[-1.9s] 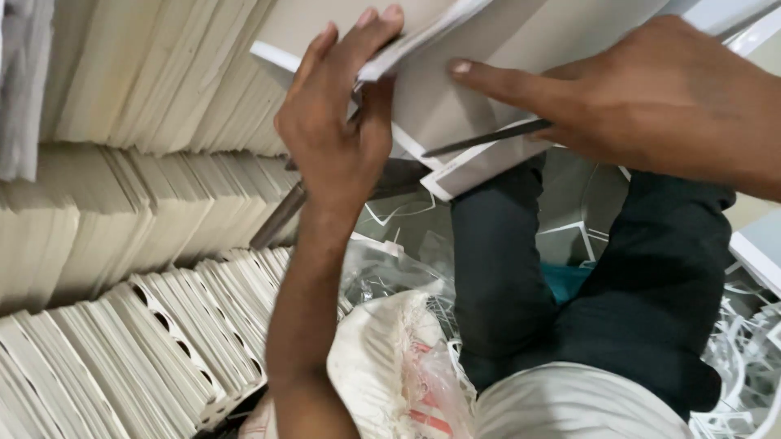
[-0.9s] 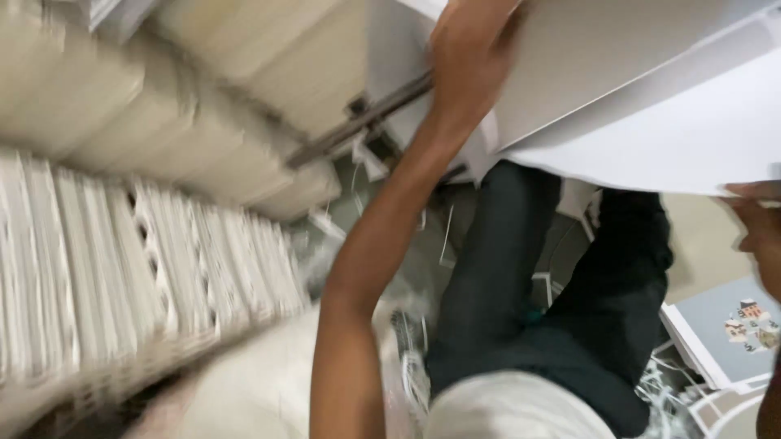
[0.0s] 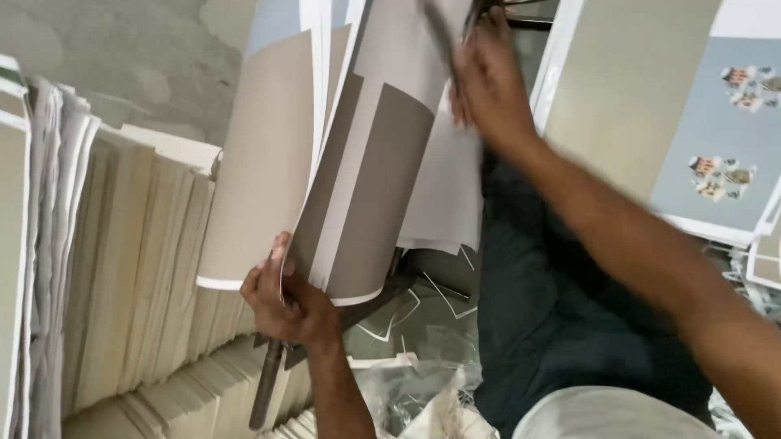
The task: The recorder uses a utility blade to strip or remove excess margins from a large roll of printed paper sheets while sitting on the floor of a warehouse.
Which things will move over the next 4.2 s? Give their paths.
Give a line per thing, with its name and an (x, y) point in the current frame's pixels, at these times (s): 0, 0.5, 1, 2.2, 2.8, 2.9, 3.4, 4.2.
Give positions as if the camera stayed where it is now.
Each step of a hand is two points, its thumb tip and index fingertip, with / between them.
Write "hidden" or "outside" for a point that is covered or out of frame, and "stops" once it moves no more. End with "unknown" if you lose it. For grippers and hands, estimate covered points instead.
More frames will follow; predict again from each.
flat metal blade: (442, 39) (388, 221) hidden hidden (462, 230) (523, 232) (504, 145) (382, 254)
bundle of printed paper sheets: (330, 152) (288, 229) (292, 235) (311, 185) (319, 170) (320, 171) (327, 150) (334, 138)
printed sheet with white back: hidden hidden hidden hidden (466, 140) (502, 159) (479, 132) hidden
left hand: (282, 265)/(284, 254) (288, 269)/(275, 256) (293, 269)/(286, 248) (279, 265)/(283, 250) (251, 258)/(242, 252) (217, 238)/(222, 237) (325, 261)/(320, 251) (270, 245)/(269, 245)
right hand: (468, 62)/(463, 47) (411, 247)/(414, 248) (493, 129)/(492, 138) (514, 27)/(503, 57) (485, 240)/(473, 223) (537, 250)/(525, 231) (506, 161)/(500, 162) (415, 237)/(401, 225)

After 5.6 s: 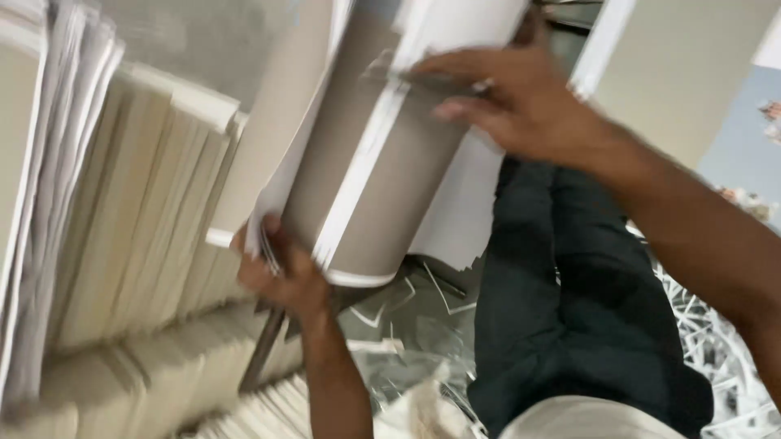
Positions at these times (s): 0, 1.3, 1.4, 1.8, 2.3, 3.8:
flat metal blade: (439, 83) (377, 188) (427, 207) (606, 280) hidden (641, 280)
bundle of printed paper sheets: (348, 140) (317, 178) (319, 172) (363, 123) (379, 104) (337, 111)
printed sheet with white back: hidden (379, 232) (450, 162) (595, 148) (492, 171) hidden
left hand: (272, 223)/(269, 219) (284, 212)/(271, 201) (256, 206)/(249, 194) (242, 234)/(246, 222) (309, 232)/(302, 220) (191, 213)/(201, 216)
right hand: (439, 118)/(420, 64) (419, 193)/(400, 166) (469, 216)/(457, 194) (582, 278)/(598, 254) outside (601, 277)/(608, 257)

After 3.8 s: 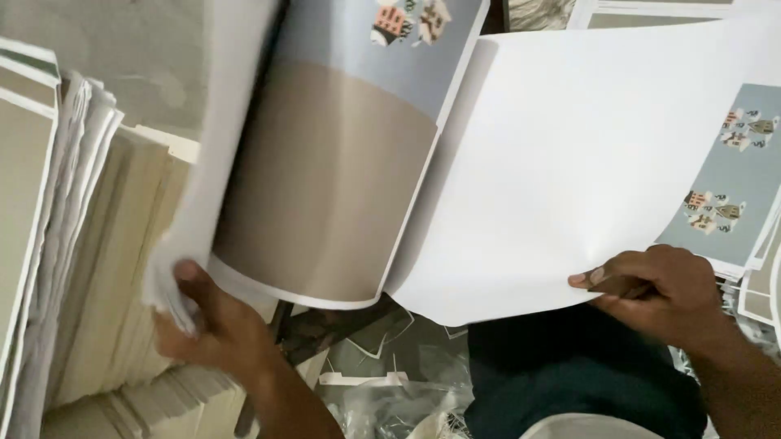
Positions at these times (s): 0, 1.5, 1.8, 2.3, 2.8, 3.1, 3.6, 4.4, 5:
flat metal blade: (620, 287) (539, 302) (525, 227) (548, 150) (608, 219) (654, 265) (598, 264) (535, 264) (439, 257)
bundle of printed paper sheets: (317, 152) (317, 153) (326, 158) (324, 222) (335, 201) (325, 182) (337, 154) (294, 172) (332, 153)
printed sheet with white back: hidden (530, 176) (506, 153) (457, 173) hidden hidden hidden hidden hidden
printed sheet with white back: hidden hidden hidden hidden (504, 174) (542, 168) hidden hidden hidden
printed sheet with white back: hidden hidden hidden hidden hidden hidden hidden (510, 169) (432, 203)
left hand: (186, 253)/(197, 255) (180, 211)/(159, 227) (204, 223)/(193, 228) (220, 230)/(220, 227) (188, 211)/(177, 220) (227, 288)/(224, 288) (285, 254)/(281, 255) (149, 200)/(157, 206) (279, 255)/(272, 254)
right hand: (583, 287)/(587, 267) (567, 309)/(550, 289) (521, 245)/(522, 229) (522, 172)/(528, 168) (573, 236)/(576, 240) (599, 265)/(602, 257) (461, 78)/(457, 85) (548, 276)/(534, 255) (496, 33)/(473, 50)

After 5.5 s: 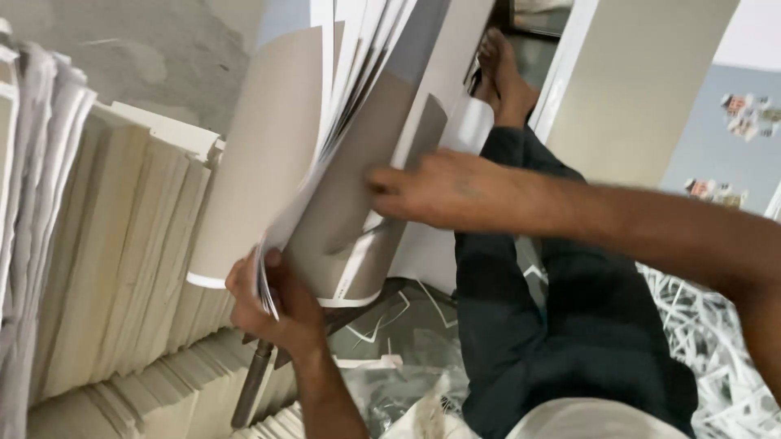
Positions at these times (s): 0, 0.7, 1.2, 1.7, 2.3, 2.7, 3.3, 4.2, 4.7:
flat metal blade: (360, 238) (514, 209) (384, 218) (429, 274) (550, 249) (538, 204) (379, 271) (477, 202) (546, 215)
bundle of printed paper sheets: (330, 146) (328, 152) (339, 140) (320, 177) (316, 184) (321, 176) (324, 147) (317, 179) (333, 147)
printed sheet with white back: (409, 146) (503, 157) hidden hidden hidden hidden hidden hidden hidden
printed sheet with white back: hidden hidden hidden hidden (494, 189) (509, 144) (457, 166) hidden hidden
printed sheet with white back: hidden hidden hidden hidden hidden hidden hidden (477, 150) (519, 153)
left hand: (270, 251)/(265, 248) (323, 257)/(318, 248) (288, 261)/(275, 251) (226, 246)/(238, 247) (196, 222)/(204, 210) (317, 273)/(306, 251) (291, 264)/(283, 249) (220, 233)/(212, 222) (315, 270)/(305, 251)
right hand: (417, 201)/(400, 197) (517, 234)/(516, 213) (404, 226)/(405, 230) (459, 262)/(435, 247) (562, 273)/(551, 247) (526, 234)/(531, 212) (391, 253)/(395, 257) (503, 224)/(490, 201) (535, 242)/(535, 220)

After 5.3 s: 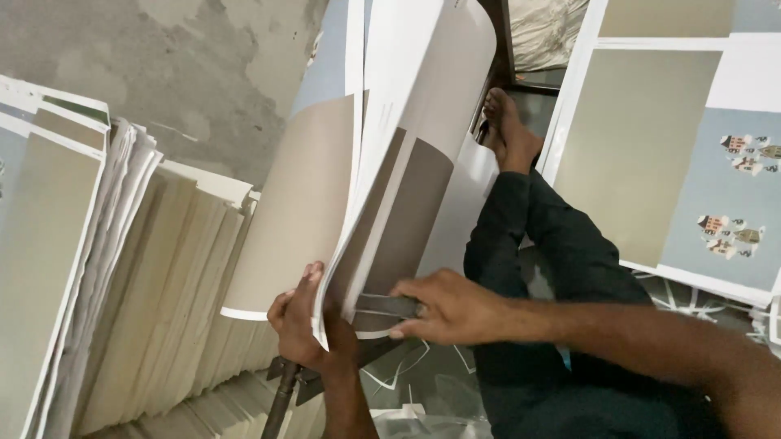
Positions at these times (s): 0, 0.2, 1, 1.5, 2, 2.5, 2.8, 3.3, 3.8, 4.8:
flat metal blade: (388, 305) (366, 261) (489, 243) (383, 311) (518, 289) (463, 230) (437, 115) (434, 286) (510, 264) (438, 291)
bundle of printed paper sheets: (354, 171) (359, 171) (355, 179) (355, 182) (347, 200) (354, 188) (355, 187) (357, 194) (353, 183) (340, 207)
printed sheet with white back: hidden (424, 173) (521, 192) hidden hidden hidden hidden hidden hidden hidden
printed sheet with white back: hidden hidden hidden hidden (520, 207) (500, 186) (487, 232) hidden hidden hidden
left hand: (318, 289)/(314, 272) (323, 295)/(318, 276) (328, 292)/(323, 281) (332, 303)/(322, 284) (233, 265)/(239, 261) (313, 293)/(309, 287) (308, 299)/(304, 289) (289, 291)/(290, 291) (305, 293)/(295, 285) (254, 279)/(262, 275)
right hand: (394, 304)/(396, 291) (407, 248)/(385, 231) (512, 248)/(503, 254) (396, 336)/(392, 318) (547, 300)/(526, 282) (485, 235)/(479, 249) (446, 128)/(445, 143) (467, 270)/(450, 269) (517, 282)/(511, 262) (483, 279)/(467, 274)

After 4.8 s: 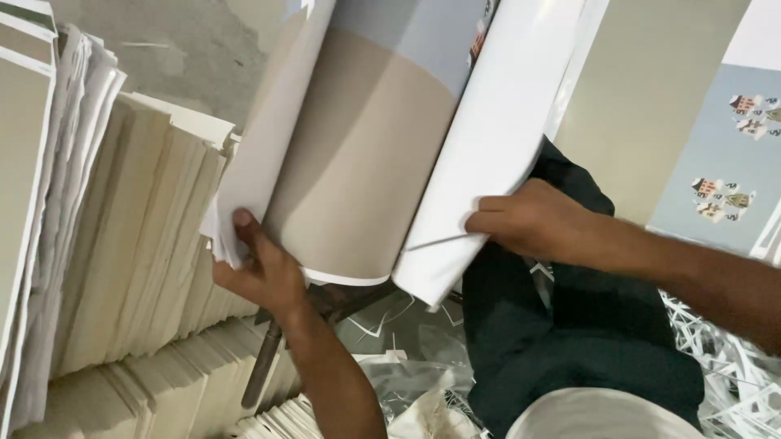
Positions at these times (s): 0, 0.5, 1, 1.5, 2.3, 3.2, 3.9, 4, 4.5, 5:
flat metal blade: (439, 241) (507, 217) (405, 179) (460, 247) (498, 4) (519, 3) (381, 278) (383, 276) (396, 267) hidden
bundle of printed paper sheets: (342, 140) (350, 134) (343, 117) (352, 144) (356, 129) (354, 132) (318, 188) (314, 187) (316, 183) (326, 171)
printed sheet with white back: (494, 140) (515, 142) hidden hidden hidden hidden hidden hidden hidden hidden
printed sheet with white back: hidden hidden hidden (489, 155) (477, 167) hidden hidden hidden hidden hidden
left hand: (243, 210)/(251, 208) (328, 246)/(320, 240) (276, 247)/(270, 241) (240, 206)/(246, 203) (294, 236)/(291, 232) (300, 242)/(297, 237) (303, 233)/(289, 220) (298, 239)/(294, 218) (308, 229)/(292, 213) (300, 239)/(297, 228)
right hand: (488, 232)/(472, 226) (507, 239)/(509, 219) (427, 192)/(427, 190) (501, 253)/(480, 234) outside/(502, 25) outside/(516, 3) (403, 275)/(405, 266) (471, 158)/(466, 155) (424, 266)/(431, 269) outside/(552, 31)

